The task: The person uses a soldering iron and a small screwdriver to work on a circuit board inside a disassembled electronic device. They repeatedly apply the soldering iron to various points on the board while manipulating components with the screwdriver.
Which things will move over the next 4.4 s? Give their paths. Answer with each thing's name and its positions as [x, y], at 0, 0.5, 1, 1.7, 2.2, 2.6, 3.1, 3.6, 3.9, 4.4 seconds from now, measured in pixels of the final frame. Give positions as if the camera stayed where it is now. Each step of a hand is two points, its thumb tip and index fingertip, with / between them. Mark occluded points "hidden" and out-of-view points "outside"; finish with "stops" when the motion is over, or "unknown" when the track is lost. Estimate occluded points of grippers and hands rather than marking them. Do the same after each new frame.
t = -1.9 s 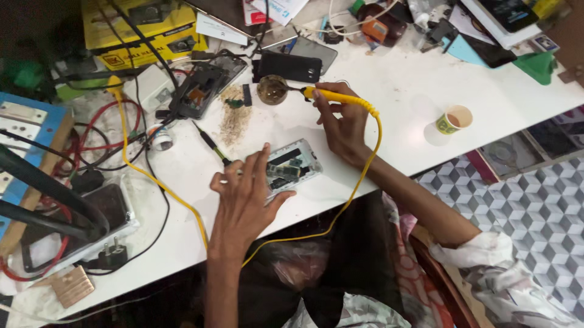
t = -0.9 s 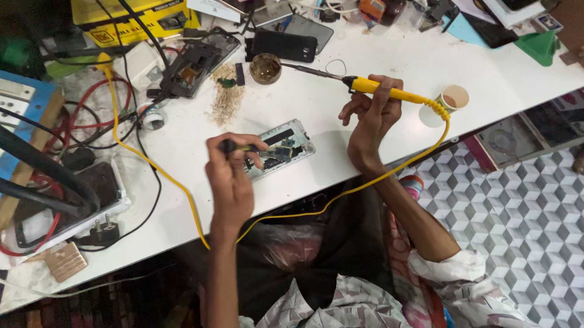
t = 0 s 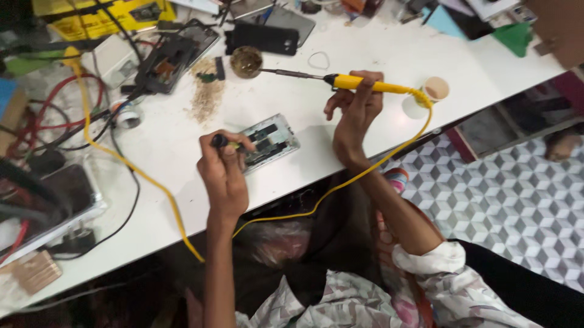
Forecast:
yellow soldering iron: [349, 82] [319, 65] [300, 72] [355, 74] [360, 119] [351, 134] [346, 139] [340, 141] [360, 135] [340, 142]
small black and green screwdriver: [230, 144] [229, 151] [233, 151] [239, 145] [234, 150] [231, 148] [231, 147] [224, 145] [250, 135] [231, 149]
left hand: [229, 141]/[234, 140] [231, 147]/[236, 142] [232, 150]/[235, 147] [242, 142]/[243, 143] [236, 149]/[238, 147] [234, 145]/[235, 145] [231, 143]/[236, 142] [227, 142]/[230, 141] [247, 144]/[250, 139] [229, 142]/[236, 144]
right hand: [371, 79]/[354, 78] [314, 66]/[320, 61] [287, 75]/[294, 66] [350, 76]/[358, 70] [370, 110]/[355, 113] [362, 120]/[350, 127] [355, 126]/[346, 132] [348, 128]/[341, 135] [367, 124]/[358, 133] [349, 126]/[342, 135]

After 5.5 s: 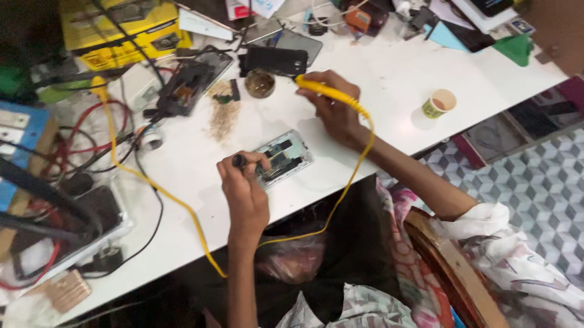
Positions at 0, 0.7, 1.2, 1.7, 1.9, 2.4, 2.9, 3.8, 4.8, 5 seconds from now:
yellow soldering iron: [315, 87] [313, 94] [378, 109] [361, 130] [356, 132] [359, 133] [354, 134] [345, 127] [336, 127] [353, 122]
small black and green screwdriver: [247, 163] [254, 160] [257, 162] [252, 160] [251, 156] [251, 160] [248, 155] [263, 152] stops
left hand: [253, 162]/[256, 159] [256, 159]/[258, 158] [257, 163]/[258, 160] [259, 158]/[256, 157] [256, 154]/[257, 153] [258, 155]/[257, 155] [249, 152]/[254, 151] [263, 151]/[266, 145] stops
right hand: [307, 92]/[310, 81] [301, 101]/[303, 86] [387, 98]/[374, 105] [365, 121]/[358, 131] [360, 117]/[354, 131] [363, 122]/[355, 135] [356, 120]/[351, 133] [321, 124]/[330, 136] [319, 132]/[323, 135] [335, 108]/[336, 120]

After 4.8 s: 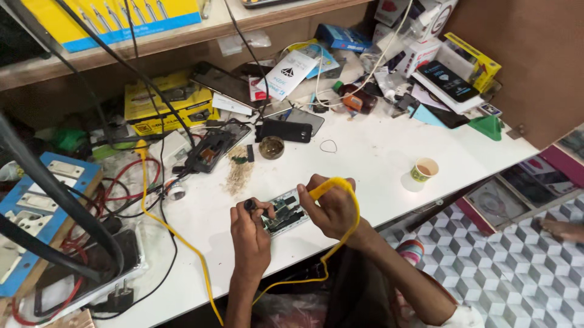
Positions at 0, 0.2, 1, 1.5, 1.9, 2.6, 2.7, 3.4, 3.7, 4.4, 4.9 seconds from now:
yellow soldering iron: [321, 190] [337, 185] [320, 149] [313, 149] [311, 151] [368, 168] [369, 178] [340, 182] [340, 184] [335, 199] [349, 198]
small black and green screwdriver: [256, 209] [258, 209] [255, 209] [255, 204] [256, 208] [248, 202] [255, 207] [248, 208] stops
left hand: [258, 211]/[263, 207] [259, 210]/[265, 207] [256, 209]/[261, 207] [255, 205]/[261, 205] [260, 206]/[264, 206] [252, 209]/[258, 208] [247, 208]/[253, 203] stops
right hand: [307, 193]/[310, 196] [321, 173]/[323, 183] [309, 150]/[307, 143] [303, 150]/[300, 144] [306, 156]/[303, 147] [376, 161]/[368, 177] [372, 164]/[364, 176] [341, 170]/[336, 181] [339, 174]/[334, 185] [334, 186]/[335, 196] [355, 183]/[352, 194]

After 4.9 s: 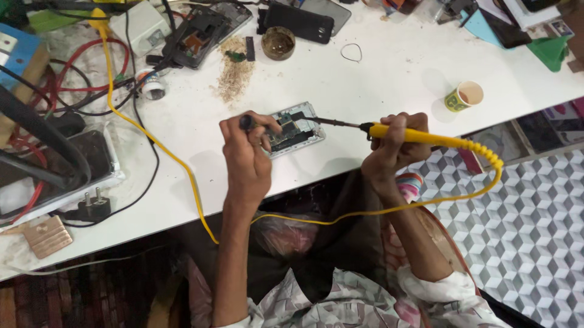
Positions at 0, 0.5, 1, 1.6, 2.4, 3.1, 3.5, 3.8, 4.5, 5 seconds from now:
yellow soldering iron: [388, 132] [370, 138] [368, 140] [376, 130] [405, 107] [345, 42] [341, 43] [336, 48] [400, 97] [384, 121]
small black and green screwdriver: [255, 127] [256, 123] [261, 128] [239, 127] [259, 117] [252, 114] [256, 117] stops
left hand: [258, 121]/[263, 121] [258, 122]/[264, 119] [264, 119]/[268, 124] [238, 121]/[247, 123] [261, 111]/[269, 116] [252, 108]/[260, 112] [259, 114]/[265, 118] [259, 115]/[266, 121] [261, 121]/[267, 116] [259, 126]/[266, 119]
right hand: [402, 114]/[391, 127] [378, 122]/[369, 133] [378, 128]/[367, 134] [390, 120]/[383, 121] [419, 99]/[408, 101] [337, 37]/[338, 32] [327, 42]/[329, 36] [320, 44]/[323, 38] [403, 95]/[389, 85] [393, 103]/[379, 118]

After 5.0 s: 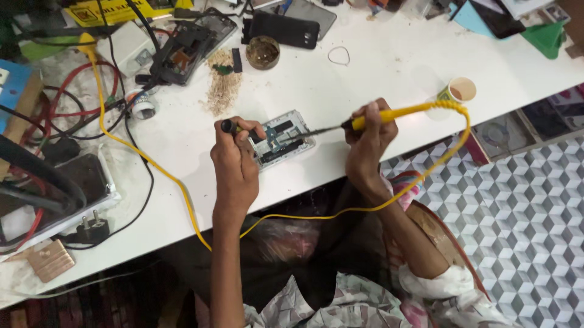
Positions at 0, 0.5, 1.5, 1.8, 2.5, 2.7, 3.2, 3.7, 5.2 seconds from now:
yellow soldering iron: [367, 120] [357, 125] [331, 173] [375, 125] [310, 71] [306, 76] [318, 59] [384, 98] [381, 106]
right hand: [374, 102]/[363, 117] [362, 108]/[351, 123] [313, 148]/[325, 172] [377, 108]/[375, 117] [293, 73]/[299, 62] [287, 78]/[294, 65] [302, 66]/[306, 51] [396, 88]/[378, 96] [388, 94]/[378, 108]

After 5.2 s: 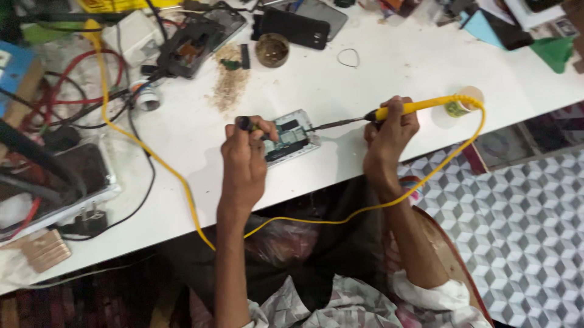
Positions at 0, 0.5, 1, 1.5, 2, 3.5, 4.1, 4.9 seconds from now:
yellow soldering iron: [391, 111] [390, 113] [370, 111] [384, 119] [383, 126] [353, 92] [356, 60] [333, 48]
right hand: [398, 99]/[387, 113] [398, 97]/[387, 112] [373, 90]/[369, 106] [396, 99]/[381, 113] [394, 111]/[381, 121] [335, 81]/[339, 105] [351, 58]/[349, 53] [320, 47]/[321, 41]

